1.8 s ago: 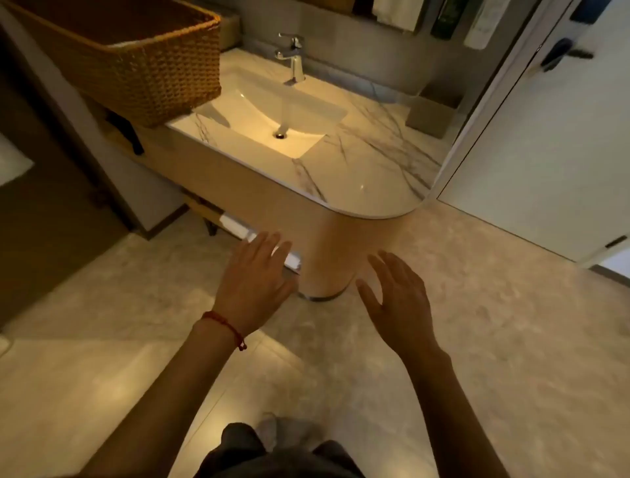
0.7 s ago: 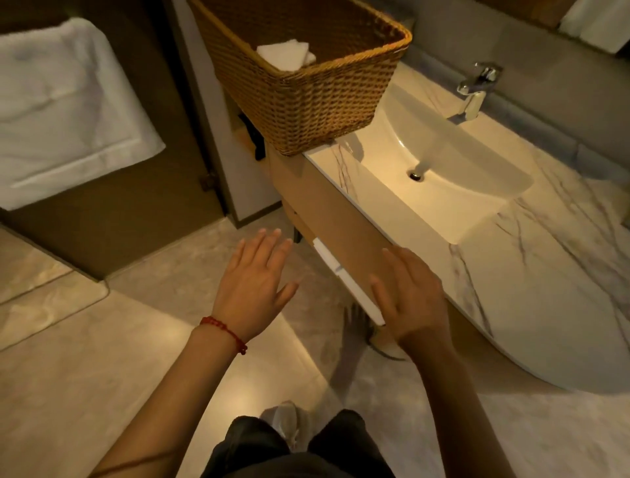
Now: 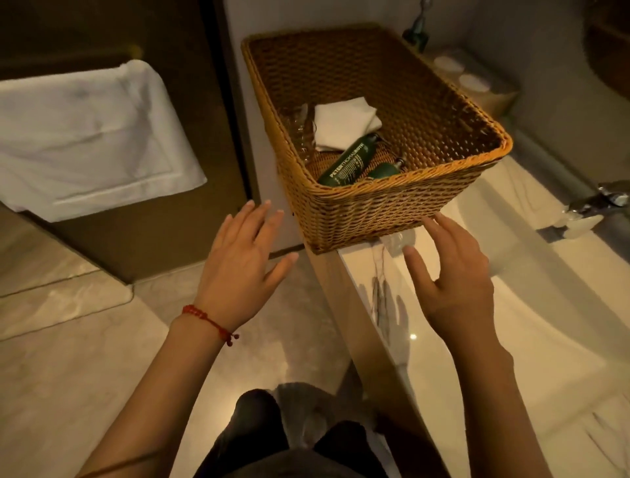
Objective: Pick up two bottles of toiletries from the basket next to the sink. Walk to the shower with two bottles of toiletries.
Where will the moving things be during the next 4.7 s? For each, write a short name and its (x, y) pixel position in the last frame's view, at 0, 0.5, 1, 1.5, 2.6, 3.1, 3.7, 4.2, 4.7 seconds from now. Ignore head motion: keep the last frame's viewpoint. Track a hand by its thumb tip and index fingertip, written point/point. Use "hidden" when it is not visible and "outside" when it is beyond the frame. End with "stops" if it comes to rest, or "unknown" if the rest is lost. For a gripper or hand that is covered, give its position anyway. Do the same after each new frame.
green shampoo pump bottle: (348, 164) (348, 164) (348, 164) (342, 171) (351, 142) (342, 108) (349, 79) (335, 75) (261, 123)
green body cleanser pump bottle: (383, 172) (383, 172) (383, 172) (357, 181) (352, 194) (354, 158) (388, 100) (395, 94) (359, 127)
left hand: (295, 252)/(281, 208) (320, 122)/(319, 93) (362, 128)/(367, 119) (365, 154)/(353, 151) (375, 117)/(370, 125) (361, 82)/(359, 90) (364, 42)/(364, 55) (356, 17)/(355, 49) (264, 48)/(269, 77)
right hand: (406, 245)/(422, 217) (396, 126)/(418, 107) (384, 124)/(399, 117) (388, 150)/(395, 165) (365, 166)/(379, 189) (364, 132)/(373, 149) (412, 65)/(412, 91) (421, 38)/(414, 81) (376, 56)/(363, 89)

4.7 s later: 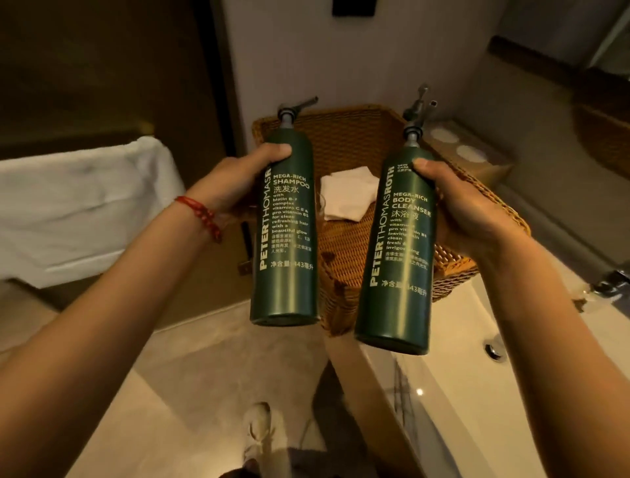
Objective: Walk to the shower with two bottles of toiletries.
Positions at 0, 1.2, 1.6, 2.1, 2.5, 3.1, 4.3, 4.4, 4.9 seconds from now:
green shampoo pump bottle: (285, 222) outside outside outside outside outside outside outside outside
green body cleanser pump bottle: (400, 246) outside outside outside outside outside outside outside outside
left hand: (292, 154)/(292, 172) outside outside outside outside outside outside outside outside
right hand: (408, 169)/(388, 188) outside outside outside outside outside outside outside outside

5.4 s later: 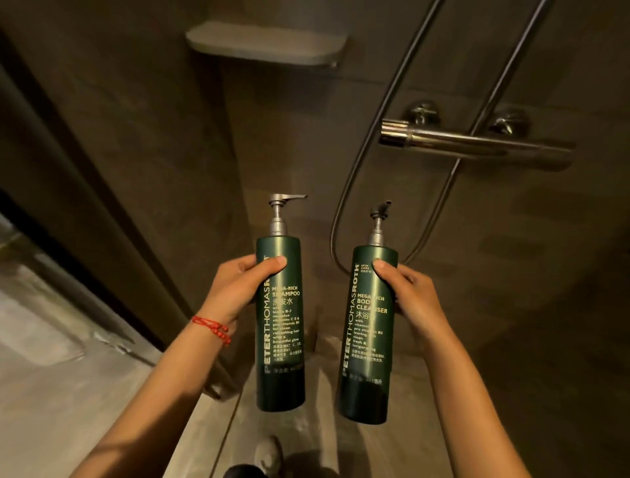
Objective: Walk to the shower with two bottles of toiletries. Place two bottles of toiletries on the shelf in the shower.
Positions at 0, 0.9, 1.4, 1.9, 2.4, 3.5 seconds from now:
green shampoo pump bottle: (281, 315) (249, 46) outside outside outside outside
green body cleanser pump bottle: (368, 327) (356, 40) outside outside outside outside
left hand: (286, 260)/(283, 269) outside outside outside outside outside
right hand: (371, 262)/(366, 271) outside outside outside outside (300, 10)/outside

